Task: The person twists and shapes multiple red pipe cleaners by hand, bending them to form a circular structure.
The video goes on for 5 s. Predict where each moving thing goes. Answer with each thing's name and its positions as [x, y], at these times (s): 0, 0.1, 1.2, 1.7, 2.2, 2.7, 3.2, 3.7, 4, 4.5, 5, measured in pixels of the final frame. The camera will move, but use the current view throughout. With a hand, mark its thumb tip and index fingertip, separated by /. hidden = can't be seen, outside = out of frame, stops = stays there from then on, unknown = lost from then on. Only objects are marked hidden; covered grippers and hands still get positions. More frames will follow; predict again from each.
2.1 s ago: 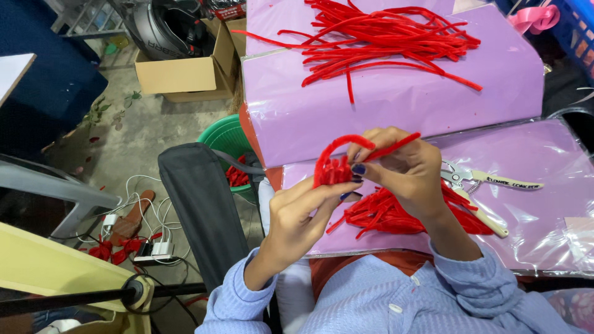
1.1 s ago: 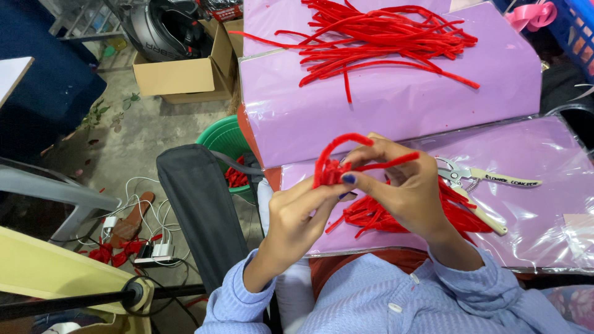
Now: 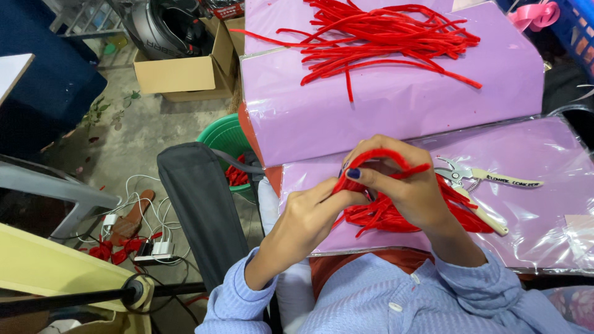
woven red pipe cleaner piece: [347, 184] [349, 186] [349, 172] [342, 171] [346, 172] [343, 169] [329, 181] [326, 172] [329, 175] [329, 183] [338, 203]
left hand: [349, 197]/[368, 203] [353, 202]/[365, 207] [343, 189]/[355, 195] [341, 188]/[355, 190] [342, 188]/[355, 193] [340, 187]/[356, 191] [330, 204]/[350, 194] [335, 195]/[350, 186] [340, 201]/[351, 196] [336, 206]/[351, 199] [346, 231]/[366, 226]
right hand: [351, 171]/[351, 168] [353, 172]/[353, 167] [353, 151]/[347, 151] [343, 160]/[338, 156] [348, 157]/[346, 154] [352, 155]/[349, 150] [354, 183]/[352, 177] [351, 170]/[355, 164] [351, 172]/[357, 167] [348, 189]/[354, 181] [359, 215]/[354, 205]

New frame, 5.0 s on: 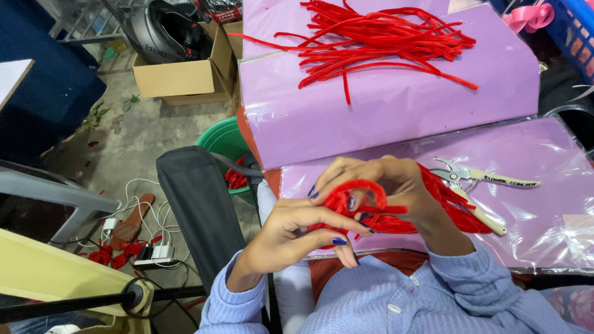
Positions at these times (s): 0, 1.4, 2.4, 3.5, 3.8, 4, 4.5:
woven red pipe cleaner piece: [334, 206] [323, 177] [325, 181] [345, 221] [343, 213] [312, 186] [292, 171]
left hand: [342, 233]/[362, 228] [333, 190]/[349, 190] [331, 204]/[346, 196] [310, 240]/[353, 239] [324, 220]/[353, 236] [323, 199]/[334, 195] [305, 177]/[308, 180]
right hand: [354, 218]/[350, 207] [334, 175]/[337, 164] [346, 182]/[347, 191] [346, 215]/[348, 214] [344, 204]/[339, 202] [330, 180]/[338, 179] [335, 185]/[341, 192]

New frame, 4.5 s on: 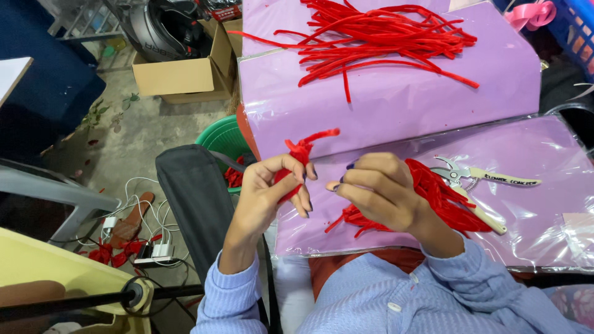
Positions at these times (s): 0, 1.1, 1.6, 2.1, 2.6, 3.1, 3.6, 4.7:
woven red pipe cleaner piece: [291, 169] [296, 185] [309, 200] [306, 190] [308, 190] [303, 188] [313, 201] [327, 204]
left hand: [305, 174]/[308, 178] [306, 198]/[316, 205] [315, 214]/[318, 223] [318, 209]/[330, 215] [316, 195]/[328, 191] [317, 191]/[329, 194] [319, 215]/[328, 231] [313, 211]/[317, 225]
right hand: [334, 183]/[340, 190] [334, 189]/[340, 189] [331, 177]/[315, 145] [337, 170]/[331, 172] [346, 189]/[343, 200] [335, 179]/[332, 186] [338, 190]/[338, 202] [334, 188]/[341, 189]

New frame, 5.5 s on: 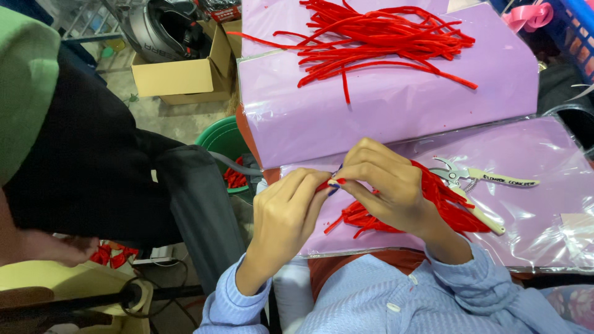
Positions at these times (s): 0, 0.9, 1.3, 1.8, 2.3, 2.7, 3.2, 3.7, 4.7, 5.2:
woven red pipe cleaner piece: [322, 186] [297, 198] [297, 200] [300, 195] [300, 191] [301, 189] [303, 189] [323, 207] [299, 208] [320, 207]
left hand: [333, 183]/[333, 179] [321, 194]/[325, 196] [319, 193]/[316, 204] [323, 189]/[324, 197] [322, 189]/[323, 194] [319, 187]/[322, 194] [321, 186]/[324, 194] [322, 208]/[325, 206] [318, 199]/[323, 203] [321, 207]/[318, 206]
right hand: [332, 177]/[337, 181] [334, 192]/[329, 189] [336, 195]/[323, 184] [335, 183]/[323, 188] [335, 199]/[318, 185] [336, 196]/[332, 201] [334, 189]/[339, 192] [342, 203]/[342, 207] [328, 195]/[325, 190] [331, 206]/[333, 211]

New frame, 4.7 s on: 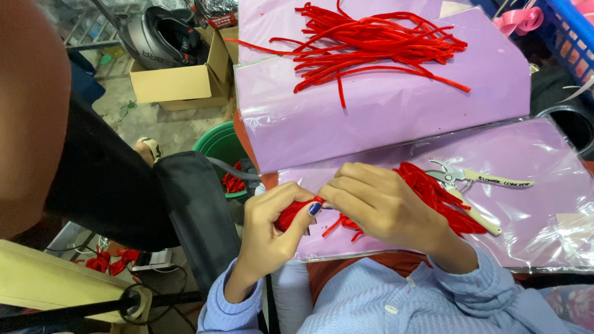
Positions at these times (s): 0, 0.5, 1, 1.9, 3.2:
woven red pipe cleaner piece: [297, 212] [318, 211] [312, 183] [301, 189] [304, 187]
left hand: [316, 203]/[321, 207] [319, 211]/[316, 211] [309, 182]/[310, 184] stops
right hand: [326, 199]/[323, 194] [329, 210]/[331, 215] [317, 183]/[323, 201] [321, 177]/[314, 177] [321, 176]/[317, 176]

